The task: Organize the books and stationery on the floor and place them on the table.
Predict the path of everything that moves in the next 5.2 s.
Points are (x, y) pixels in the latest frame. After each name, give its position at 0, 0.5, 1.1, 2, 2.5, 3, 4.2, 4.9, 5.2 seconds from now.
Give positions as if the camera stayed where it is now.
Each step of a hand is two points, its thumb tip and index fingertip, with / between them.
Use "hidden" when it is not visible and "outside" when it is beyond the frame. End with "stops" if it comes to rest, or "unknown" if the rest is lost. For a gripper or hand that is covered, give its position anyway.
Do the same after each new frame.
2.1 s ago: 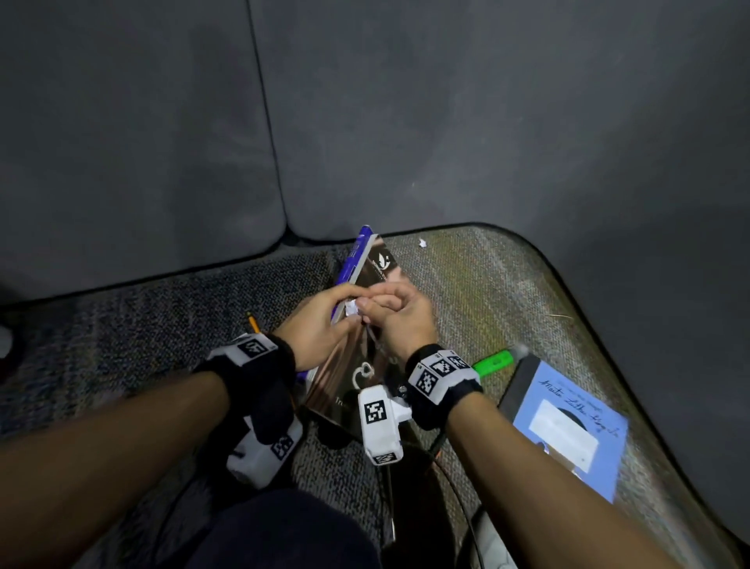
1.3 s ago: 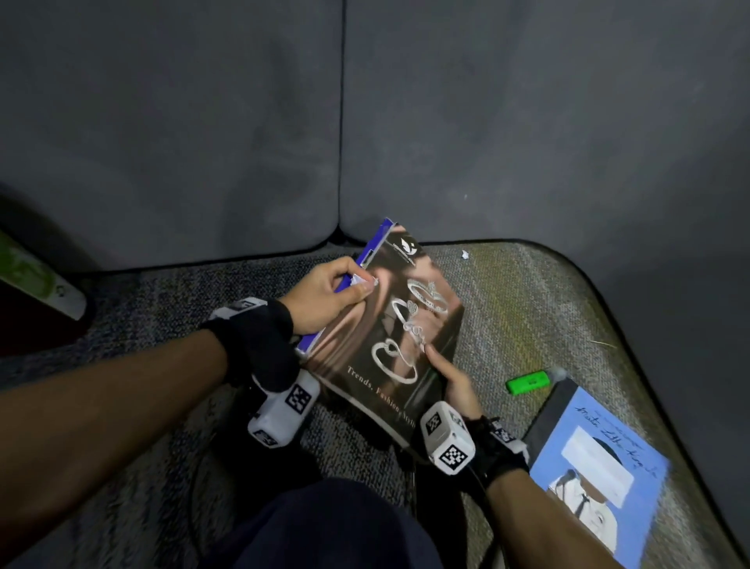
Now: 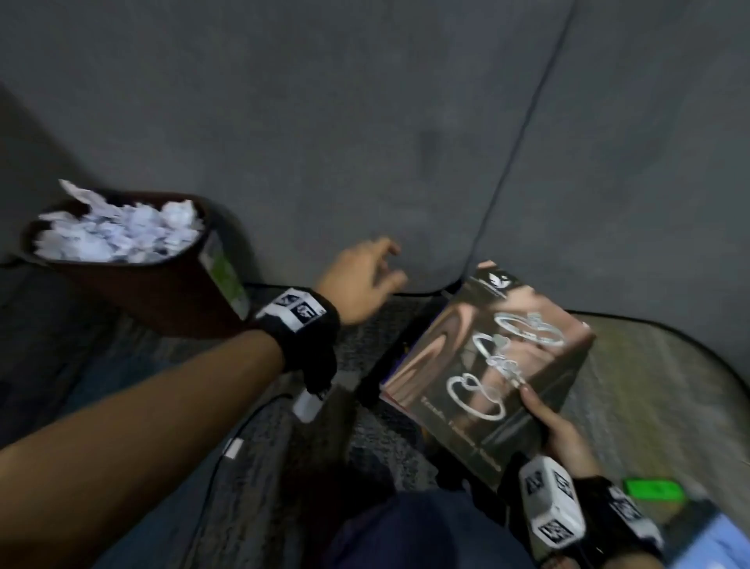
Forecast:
stack of books with jewelry magazine cover: (490, 370) (486, 364) (457, 368) (348, 319) (374, 308) (430, 331) outside outside outside
green highlighter: (655, 489) (655, 489) (655, 489) (655, 489) (655, 489) (655, 489) (655, 489) (655, 489) (690, 527)
orange pencil: hidden hidden hidden hidden hidden hidden (473, 377) (625, 441) (672, 482)
black and orange pen: (570, 548) (570, 548) (570, 548) (570, 548) (570, 548) (570, 548) (570, 548) (646, 559) (682, 565)
left hand: (407, 274)/(397, 250) (476, 357)/(456, 328) (449, 348)/(440, 270) (314, 260)/(310, 270) (150, 221)/(165, 212) (279, 391)/(275, 355) (452, 405)/(453, 394) (611, 473)/(596, 460) (688, 517)/(670, 488)
right hand: (510, 391)/(489, 393) (582, 338)/(582, 353) (524, 294)/(531, 291) (391, 311)/(369, 334) (404, 321)/(375, 324) (454, 352)/(437, 341) outside outside outside

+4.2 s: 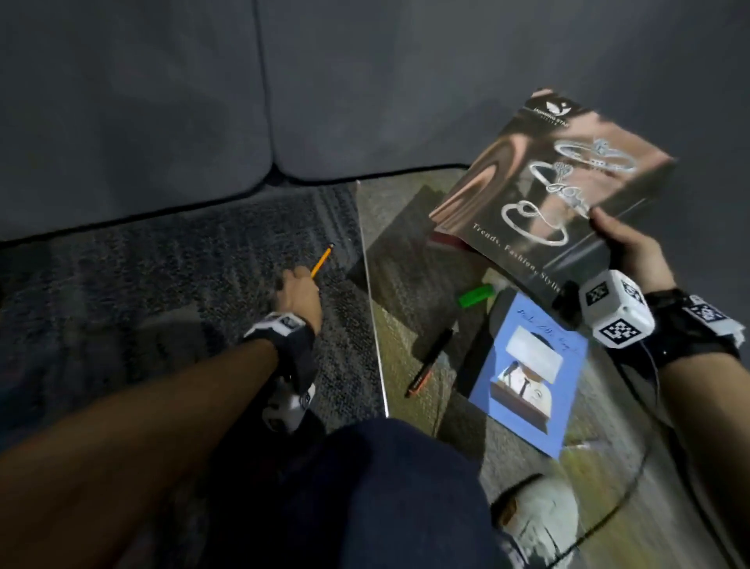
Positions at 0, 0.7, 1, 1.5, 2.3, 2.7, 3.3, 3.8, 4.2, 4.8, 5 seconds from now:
stack of books with jewelry magazine cover: (553, 194) (700, 214) outside outside outside outside (728, 428) (583, 377) (584, 378) (606, 392) (619, 394)
green highlighter: (477, 296) (477, 296) (499, 310) (539, 336) (626, 445) (644, 406) (485, 256) (474, 252) (500, 266) stops
orange pencil: (320, 263) (455, 268) (489, 285) (549, 316) (635, 426) (581, 361) (485, 247) (476, 245) (504, 260) stops
black and orange pen: (430, 363) (473, 343) (492, 334) (524, 319) (602, 428) (606, 377) (450, 236) (439, 230) (461, 242) stops
clear pen: (586, 445) (586, 445) (586, 445) hidden hidden (591, 425) (470, 298) (450, 298) (469, 307) stops
white eraser: hidden hidden hidden (531, 324) (620, 433) (633, 388) (471, 248) (461, 243) (486, 255) stops
left hand: (304, 296)/(303, 285) (443, 295)/(433, 290) (495, 303)/(483, 289) (536, 348)/(517, 321) (601, 460)/(610, 418) (625, 418)/(621, 400) (477, 268)/(482, 279) (466, 269)/(466, 278) (482, 283)/(485, 297) (480, 288)/(478, 299) (484, 289)/(485, 300)
right hand: (590, 210)/(550, 213) (683, 223)/(638, 219) (725, 240)/(678, 232) outside outside outside (637, 390)/(604, 385) (534, 366)/(540, 366) (528, 370)/(550, 378) (539, 361)/(534, 366) (547, 370)/(535, 365)

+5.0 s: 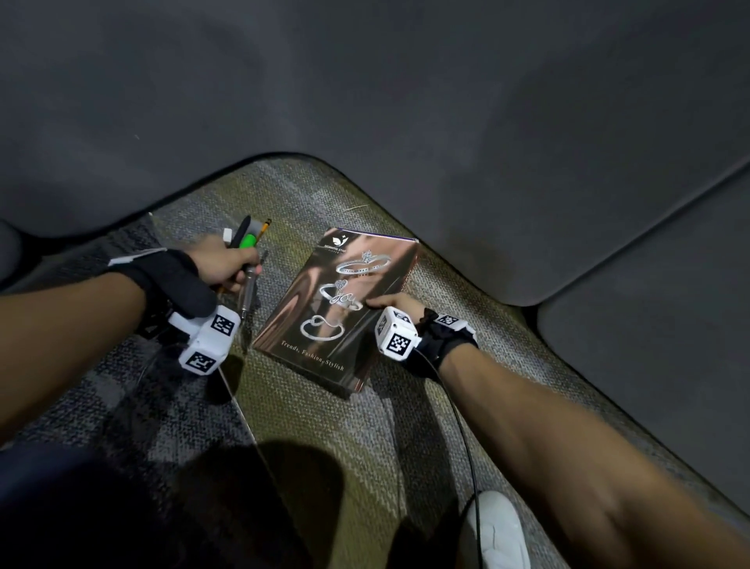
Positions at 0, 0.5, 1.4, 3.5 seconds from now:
stack of books with jewelry magazine cover: (339, 305) (353, 271) hidden hidden
green highlighter: (248, 239) (272, 239) hidden hidden
orange pencil: (262, 231) (283, 219) hidden hidden
black and orange pen: (240, 232) (263, 232) hidden hidden
clear pen: (250, 289) (282, 277) hidden hidden
white eraser: (227, 235) (251, 237) hidden hidden
left hand: (259, 263)/(258, 273) (282, 257)/(289, 269) unknown
right hand: (367, 308)/(358, 309) (365, 280)/(372, 284) unknown

